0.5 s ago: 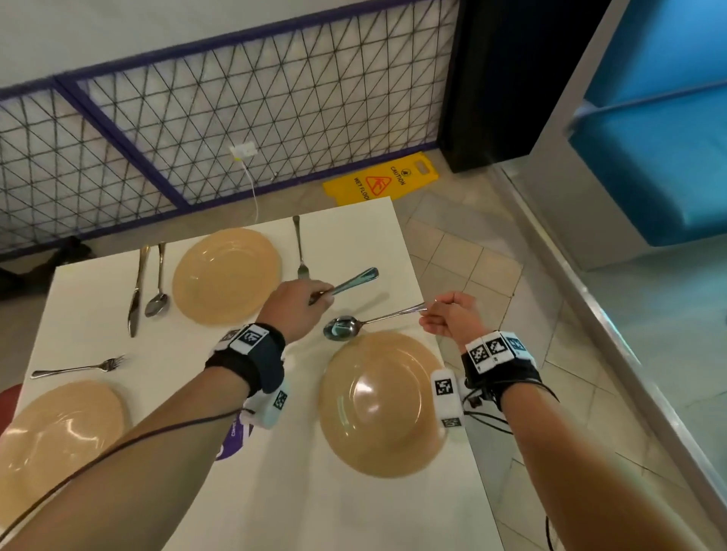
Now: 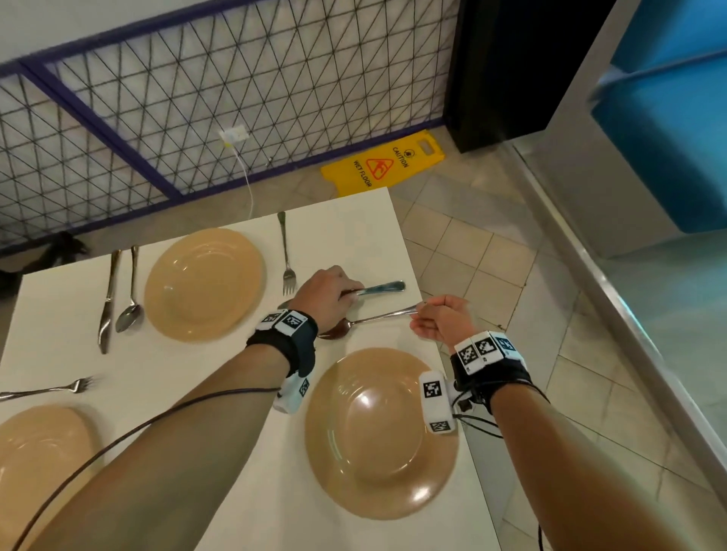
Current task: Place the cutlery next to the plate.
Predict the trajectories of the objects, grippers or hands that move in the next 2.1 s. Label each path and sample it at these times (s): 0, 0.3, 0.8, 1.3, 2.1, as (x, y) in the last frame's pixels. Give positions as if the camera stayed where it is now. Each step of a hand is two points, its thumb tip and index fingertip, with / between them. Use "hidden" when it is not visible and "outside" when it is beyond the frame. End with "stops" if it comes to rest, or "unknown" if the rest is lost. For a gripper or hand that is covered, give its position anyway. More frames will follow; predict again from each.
metal table knife: (359, 292) (369, 298) stops
left hand: (358, 292)/(363, 286) (365, 299)/(375, 291) (367, 301)/(376, 291) (368, 302)/(378, 292) (364, 301)/(371, 283)

